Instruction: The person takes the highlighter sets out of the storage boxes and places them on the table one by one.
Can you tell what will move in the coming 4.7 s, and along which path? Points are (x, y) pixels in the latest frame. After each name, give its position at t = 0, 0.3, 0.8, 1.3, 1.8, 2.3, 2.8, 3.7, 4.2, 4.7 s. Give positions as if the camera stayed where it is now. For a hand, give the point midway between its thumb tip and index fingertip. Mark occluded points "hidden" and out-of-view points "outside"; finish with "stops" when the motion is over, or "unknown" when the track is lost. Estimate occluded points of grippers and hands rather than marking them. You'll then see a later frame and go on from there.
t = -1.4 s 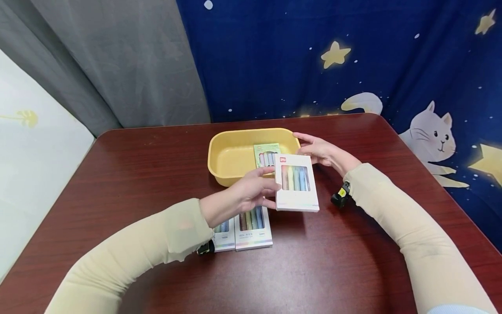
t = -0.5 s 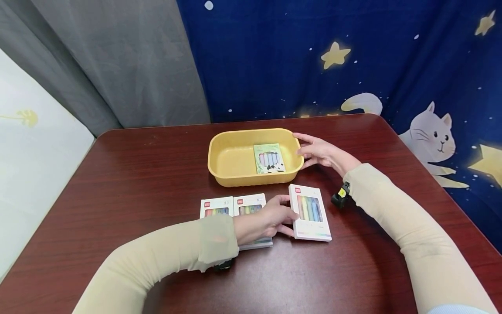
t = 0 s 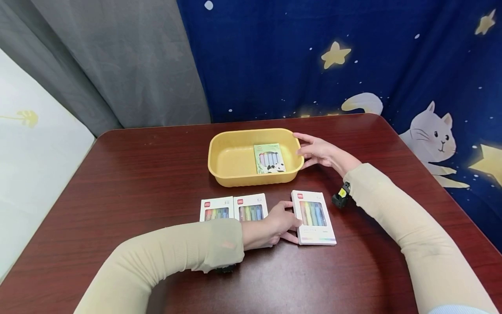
left hand: (295, 214) (295, 215) (287, 196) (270, 158) (256, 138) (249, 135) (249, 139) (254, 145) stops

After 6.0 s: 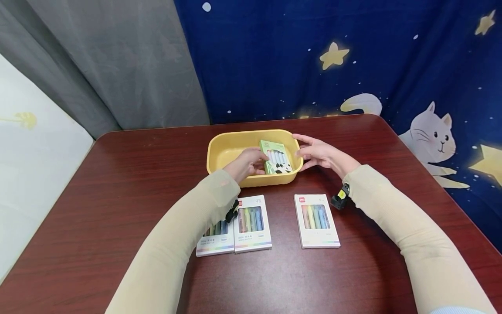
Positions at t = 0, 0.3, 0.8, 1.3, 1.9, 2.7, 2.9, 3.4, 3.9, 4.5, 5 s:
green panda highlighter box: (276, 158) (275, 155) (269, 142) (270, 146) (277, 173) (277, 215) (277, 214) (280, 215) (283, 217) (286, 220) (287, 221)
left hand: (264, 154) (259, 150) (253, 138) (250, 141) (257, 165) (260, 205) (260, 205) (260, 206) (264, 209) (267, 225) (273, 225)

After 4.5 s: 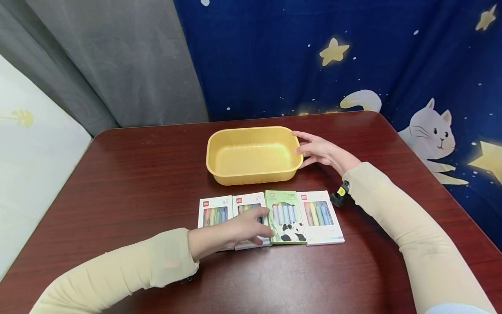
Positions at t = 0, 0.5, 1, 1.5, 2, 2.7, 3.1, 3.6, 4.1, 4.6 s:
left hand: (267, 223) (273, 223) (287, 236) (289, 238) (288, 237) (259, 222) (240, 227) (228, 234) stops
right hand: (290, 141) (290, 141) (290, 141) (290, 141) (290, 141) (303, 139) (313, 173) (310, 230) (310, 227) (310, 225)

